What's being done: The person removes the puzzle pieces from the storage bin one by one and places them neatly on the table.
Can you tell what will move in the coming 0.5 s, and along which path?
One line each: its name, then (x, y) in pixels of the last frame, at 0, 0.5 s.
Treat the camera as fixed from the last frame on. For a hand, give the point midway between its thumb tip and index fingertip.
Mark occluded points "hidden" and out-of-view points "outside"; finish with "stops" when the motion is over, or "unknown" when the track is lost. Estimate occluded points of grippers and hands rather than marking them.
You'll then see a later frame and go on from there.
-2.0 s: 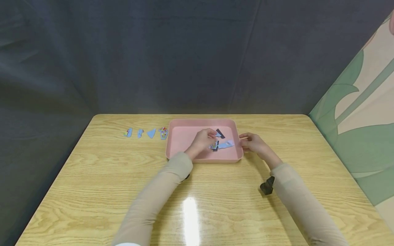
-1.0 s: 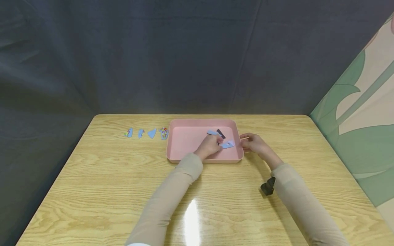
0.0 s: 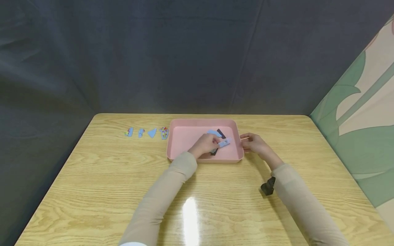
long blue puzzle piece with lilac tip: (224, 143) (209, 123)
left hand: (224, 144) (209, 126)

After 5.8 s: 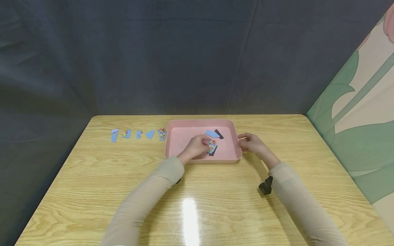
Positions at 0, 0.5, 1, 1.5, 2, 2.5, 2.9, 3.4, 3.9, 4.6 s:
colorful bouquet puzzle piece: (212, 146) (212, 145) (213, 146) (214, 146) (212, 145) (205, 137) (194, 132) (170, 131) (159, 142) (158, 148)
left hand: (215, 145) (216, 146) (217, 147) (216, 147) (216, 145) (211, 136) (198, 128) (172, 128) (162, 139) (162, 145)

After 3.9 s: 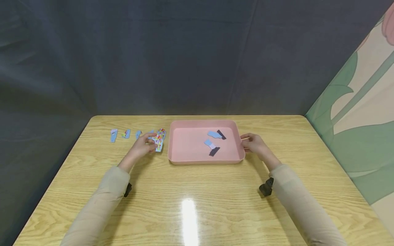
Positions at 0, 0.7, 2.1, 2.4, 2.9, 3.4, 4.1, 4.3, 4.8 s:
left hand: (161, 139) (161, 145) (179, 133) (195, 135) (209, 138) (213, 139) (215, 144) (217, 146) (218, 149)

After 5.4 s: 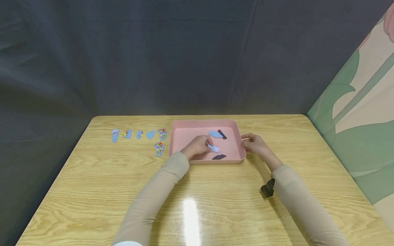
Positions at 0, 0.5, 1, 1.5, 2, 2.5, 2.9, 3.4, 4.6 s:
short blue and lilac puzzle piece: (214, 148) (199, 137) (176, 134) (155, 138) (147, 143) (146, 146) stops
left hand: (217, 148) (203, 138) (177, 133) (157, 138) (149, 142) (149, 145) (150, 146) (152, 140) (205, 127)

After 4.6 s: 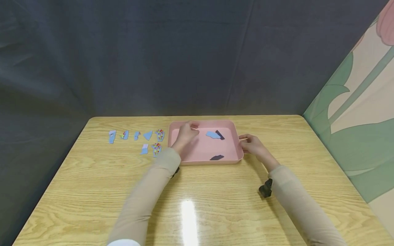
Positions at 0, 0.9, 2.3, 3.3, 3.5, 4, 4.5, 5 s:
plain blue tapered puzzle piece: (213, 135) (213, 135) (217, 139) (206, 133) (197, 131) (173, 133) (149, 138) (137, 142)
left hand: (203, 128) (213, 131) (219, 141) (208, 132) (201, 132) (177, 130) (153, 135) (141, 137)

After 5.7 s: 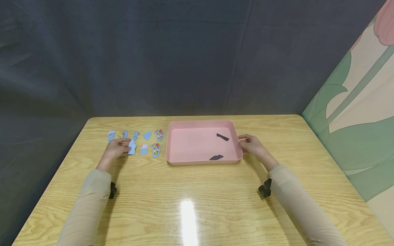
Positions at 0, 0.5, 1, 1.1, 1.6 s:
left hand: (135, 144) (135, 145) (136, 146) (135, 145) (147, 137)

